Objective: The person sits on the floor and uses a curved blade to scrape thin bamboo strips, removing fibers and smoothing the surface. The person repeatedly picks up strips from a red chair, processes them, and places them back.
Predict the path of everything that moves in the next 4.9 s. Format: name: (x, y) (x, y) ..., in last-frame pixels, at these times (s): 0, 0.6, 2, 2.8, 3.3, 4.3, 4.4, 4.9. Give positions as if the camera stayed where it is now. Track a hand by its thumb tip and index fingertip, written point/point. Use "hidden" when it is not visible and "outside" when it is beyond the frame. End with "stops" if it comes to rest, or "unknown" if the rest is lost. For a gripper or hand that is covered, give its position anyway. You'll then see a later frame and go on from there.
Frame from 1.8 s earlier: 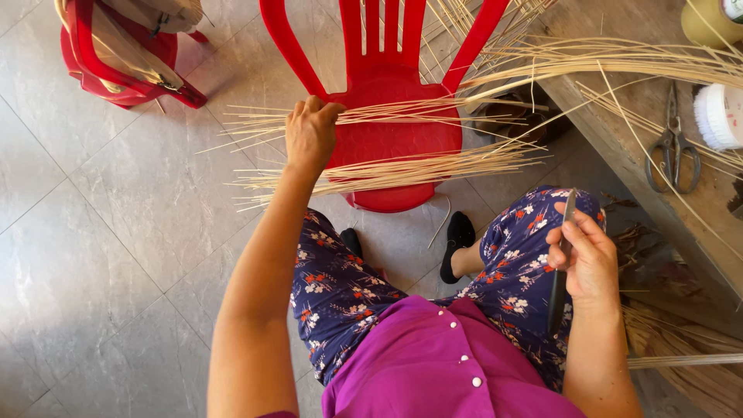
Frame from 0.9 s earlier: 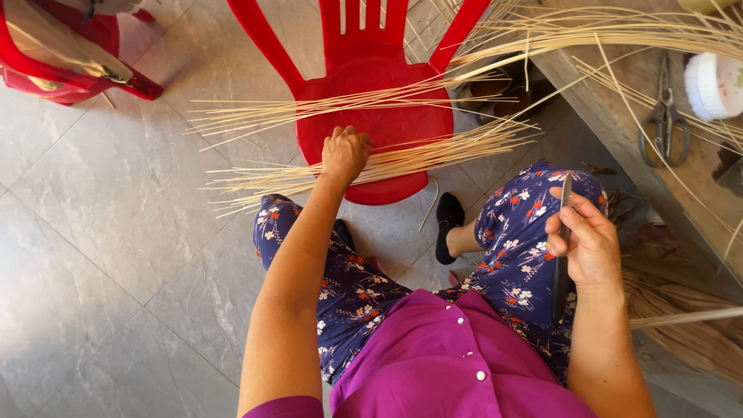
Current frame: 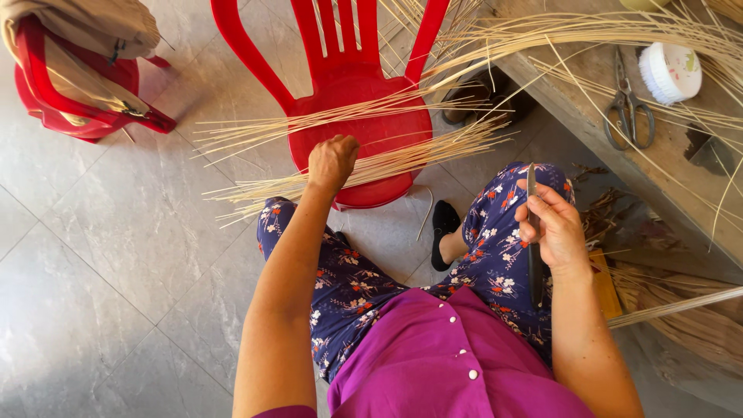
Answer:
curved knife with black handle: (534, 236) (527, 236) (513, 277) (485, 306) (531, 276) (550, 259) (561, 254) (573, 247)
thin bamboo strip: (369, 143) (348, 121) (534, 160) (508, 170) (543, 161) (506, 218) (501, 222) (488, 222)
left hand: (356, 144)/(353, 147) (341, 128)/(341, 125) (441, 248)/(448, 249) (443, 242)/(455, 242) (444, 242)/(454, 239) (427, 275)/(431, 268) (418, 276)/(424, 271) (413, 276)/(419, 271)
right hand: (532, 193)/(519, 180) (524, 192)/(512, 182) (503, 263)/(487, 208) (483, 309)/(458, 279) (521, 261)/(500, 231) (542, 234)/(531, 199) (555, 228)/(545, 193) (568, 224)/(559, 177)

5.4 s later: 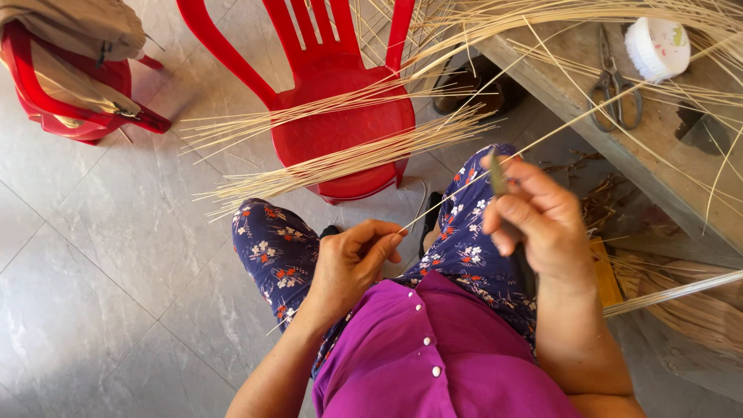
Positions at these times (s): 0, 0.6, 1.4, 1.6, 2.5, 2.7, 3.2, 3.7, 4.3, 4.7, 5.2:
curved knife with black handle: (511, 226) (467, 250) (446, 264) (458, 277) (488, 241) (494, 233) (453, 246) (473, 231) (457, 240) (465, 235) (482, 231)
thin bamboo strip: (493, 167) (472, 171) (447, 179) (409, 183) (459, 192) (433, 202) (465, 198) (422, 224) (408, 239) (397, 249) (384, 262)
left hand: (396, 237)/(402, 232) (404, 223)/(403, 212) (420, 213)/(423, 208) (403, 196)/(411, 192) (390, 219)/(404, 210) (380, 250)/(379, 232) (398, 240)/(406, 231) (385, 253)/(395, 249) (403, 243)/(409, 237) (394, 251)/(403, 250) (390, 258)/(399, 256)
right hand: (502, 199)/(488, 163) (462, 249)/(466, 184) (443, 261)/(421, 234) (464, 272)/(435, 251) (485, 214)/(460, 181) (494, 207)/(470, 175) (443, 235)/(427, 206) (464, 212)/(450, 196) (447, 229)/(433, 208) (457, 221)/(441, 208) (473, 210)/(456, 203)

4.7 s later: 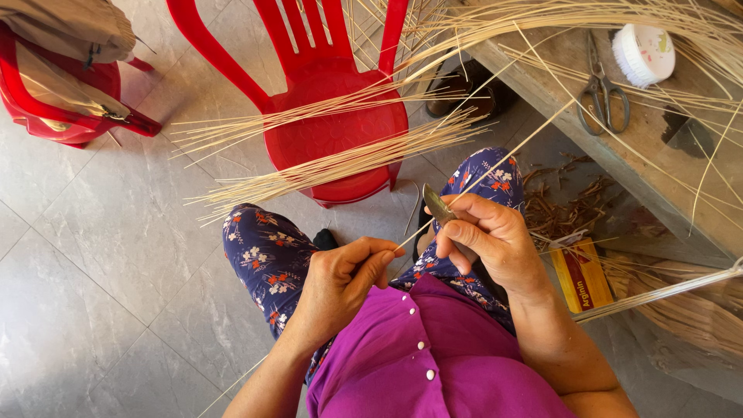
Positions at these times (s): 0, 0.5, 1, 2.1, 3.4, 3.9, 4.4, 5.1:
curved knife with black handle: (459, 238) (475, 234) (496, 218) (544, 220) (510, 213) (510, 207) stops
thin bamboo strip: (391, 252) (378, 265) (374, 268) (361, 260) (306, 115) hidden hidden hidden
left hand: (388, 254)/(397, 252) (384, 261)/(392, 259) (371, 270)/(379, 267) (360, 261)/(367, 256) (287, 124)/(290, 121) (326, 107)/(325, 94) (327, 150)/(325, 148) (345, 148)/(343, 148)
right hand: (450, 224)/(435, 210) (466, 213)/(450, 205) (488, 199)/(472, 187) (550, 183)/(540, 142) (510, 172)/(501, 162) (511, 169)/(502, 159) (511, 166)/(501, 158) (507, 166)/(495, 158)

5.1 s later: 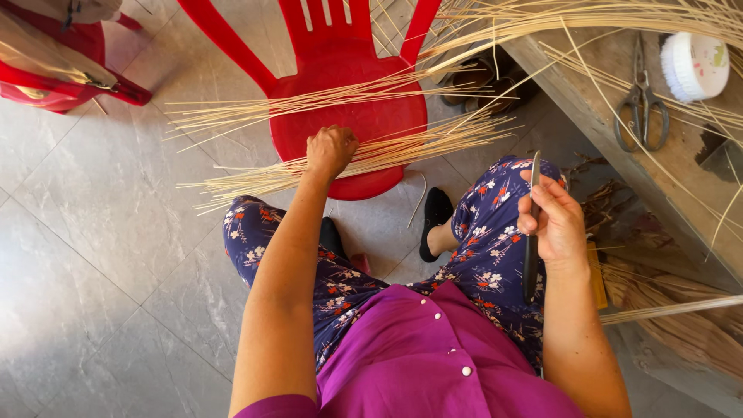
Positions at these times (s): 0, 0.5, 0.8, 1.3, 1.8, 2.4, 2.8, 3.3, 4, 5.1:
curved knife with black handle: (533, 226) (533, 229) (532, 227) (526, 224) (528, 238) (502, 295) (497, 292) (561, 279) (666, 259) (552, 274)
thin bamboo strip: (362, 143) (361, 123) (358, 118) (362, 105) (430, 183) (525, 235) (492, 253) (475, 279) (450, 287) (473, 272)
left hand: (355, 140)/(352, 139) (347, 126)/(342, 127) (337, 127)/(336, 123) (357, 110)/(359, 108) (404, 204)/(410, 199) (442, 291)/(443, 285) (440, 300)/(446, 291) (413, 313)/(418, 304) (381, 321)/(391, 308) (415, 305)/(420, 299)
right hand: (538, 183)/(525, 172) (537, 186)/(524, 175) (538, 184)/(525, 173) (528, 182)/(519, 171) (532, 204)/(520, 181) (495, 281)/(478, 248) (491, 282)/(477, 251) (557, 257)/(544, 233) (694, 230)/(682, 200) (547, 257)/(531, 234)

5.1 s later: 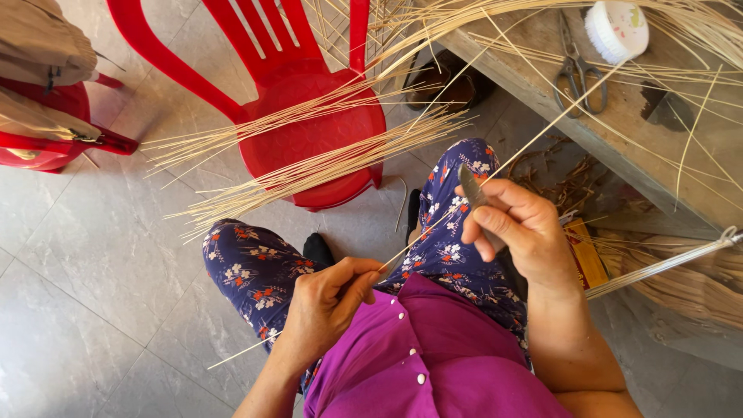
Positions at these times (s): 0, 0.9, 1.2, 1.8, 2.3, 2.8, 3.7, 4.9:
curved knife with black handle: (490, 226) (446, 254) (464, 237) (482, 219) (467, 233) (453, 238) (432, 253) (454, 235)
thin bamboo strip: (420, 237) (433, 215) (438, 204) (435, 199) (442, 195) (433, 201) (440, 202) (430, 202)
left hand: (372, 275)/(378, 270) (395, 251)/(401, 241) (375, 257)/(380, 250) (376, 255)/(378, 249) (368, 255)/(370, 249) (374, 257)/(376, 253) (385, 249)/(388, 241) (373, 254)/(377, 244)
right hand: (481, 212)/(466, 195) (442, 244)/(424, 215) (453, 224)/(438, 195) (471, 196)/(456, 170) (455, 213)/(438, 188) (442, 222)/(427, 199) (425, 242)/(409, 217) (440, 217)/(425, 199)

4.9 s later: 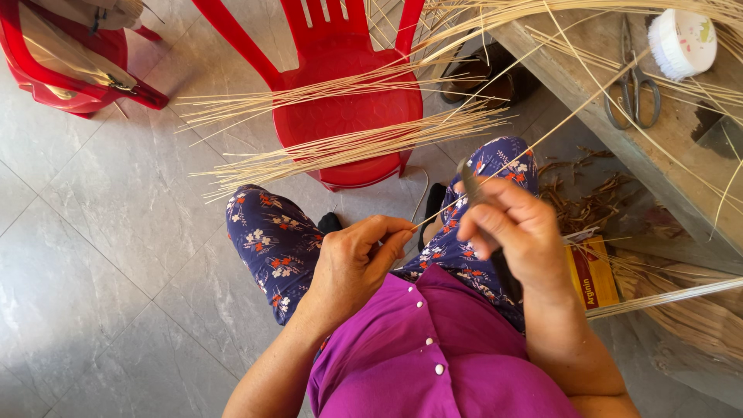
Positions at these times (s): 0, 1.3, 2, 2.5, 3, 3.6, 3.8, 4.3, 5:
curved knife with black handle: (489, 229) (469, 236) (489, 224) (484, 225) (482, 224) (473, 230) (454, 239) (470, 231) (471, 228)
thin bamboo strip: (470, 192) (472, 187) (472, 184) (491, 168) (495, 164) (489, 160) (494, 148) stops
left hand: (405, 236)/(409, 228) (411, 234)/(417, 218) (405, 228)/(402, 223) (401, 226)/(402, 225) (389, 234)/(394, 245) (378, 251)/(376, 224) (406, 244)/(409, 222) (396, 243)/(399, 223) (411, 233)/(419, 229)
right hand: (477, 209)/(463, 188) (460, 225)/(446, 196) (478, 209)/(466, 177) (474, 210)/(460, 177) (471, 203)/(454, 183) (463, 209)/(449, 190) (443, 224)/(431, 197) (459, 211)/(444, 190) (459, 209)/(448, 186)

